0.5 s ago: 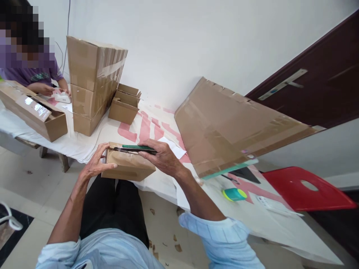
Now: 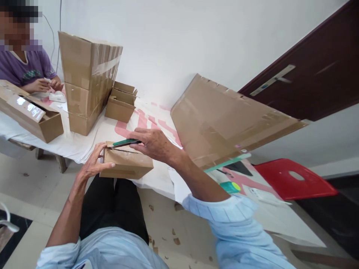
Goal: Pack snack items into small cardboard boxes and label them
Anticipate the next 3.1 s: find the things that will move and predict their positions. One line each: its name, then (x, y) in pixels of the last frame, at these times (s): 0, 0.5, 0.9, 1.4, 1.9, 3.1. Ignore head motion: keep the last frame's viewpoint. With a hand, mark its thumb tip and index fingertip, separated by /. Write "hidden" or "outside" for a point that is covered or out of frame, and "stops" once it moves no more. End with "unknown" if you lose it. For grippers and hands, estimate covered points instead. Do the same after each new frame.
small taped cardboard box: (126, 161) (126, 161) (127, 160) (127, 156) (134, 151) (134, 151)
green utility knife: (126, 143) (133, 145) (159, 150) (176, 158) (162, 172) (160, 166)
small scrap of tape: hidden hidden hidden hidden (143, 160) (145, 167)
left hand: (114, 164)/(111, 146) (113, 162)/(110, 144) (114, 162)/(111, 143) (112, 158)/(108, 138) (128, 157)/(124, 146) (146, 172)/(140, 182)
right hand: (131, 144)/(128, 142) (138, 144)/(137, 145) (168, 151)/(164, 149) (179, 163)/(176, 159) (166, 179)/(166, 173) (160, 170)/(158, 165)

